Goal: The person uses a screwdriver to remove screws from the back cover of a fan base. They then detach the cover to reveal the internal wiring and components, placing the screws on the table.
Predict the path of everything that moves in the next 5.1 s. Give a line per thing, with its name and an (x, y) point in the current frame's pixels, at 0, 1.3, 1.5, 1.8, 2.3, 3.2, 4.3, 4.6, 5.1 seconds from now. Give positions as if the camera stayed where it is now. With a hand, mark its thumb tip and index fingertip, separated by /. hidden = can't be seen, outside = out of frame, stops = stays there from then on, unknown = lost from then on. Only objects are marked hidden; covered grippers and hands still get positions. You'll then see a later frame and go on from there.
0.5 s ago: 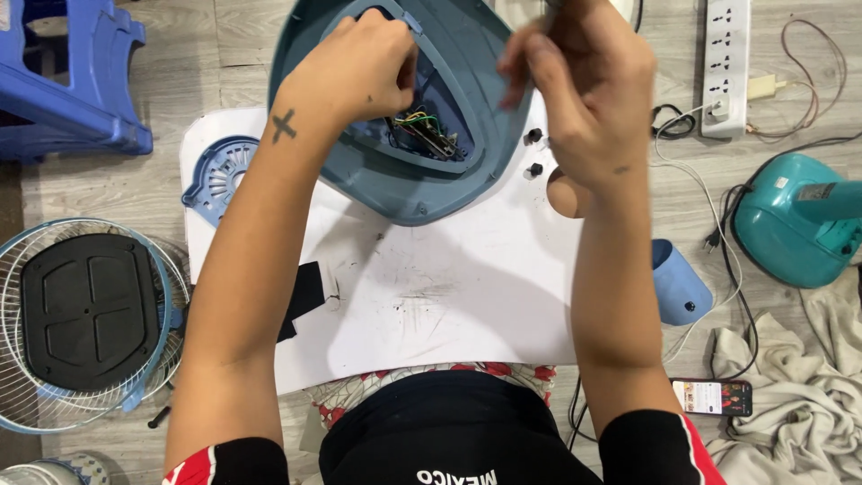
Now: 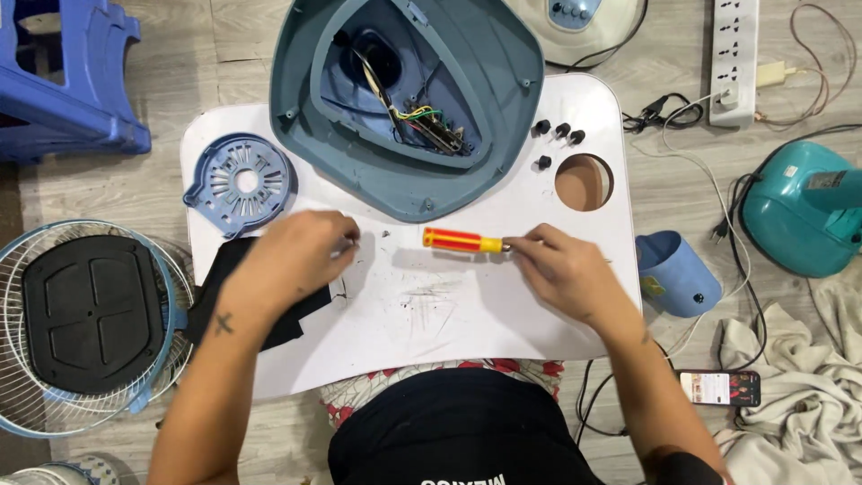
fan switch assembly with wires: (434, 129) (430, 130) (429, 117) (424, 110) (422, 116) (415, 137) (448, 118) (452, 119) (454, 124)
left hand: (348, 255)/(349, 238) (364, 105)/(386, 110) (397, 92)/(399, 89) (386, 81)/(398, 90) (385, 89)/(402, 92) (381, 99)/(396, 102) (386, 118)/(400, 107) (388, 124)/(401, 110) (363, 141)/(381, 127)
right hand: (520, 254)/(511, 242) (504, 251)/(493, 236) (504, 252)/(493, 236) (502, 252)/(492, 235) (489, 199)/(482, 171) (436, 154)/(447, 134) (472, 146)/(489, 117) (466, 145)/(491, 119) (464, 142)/(487, 114)

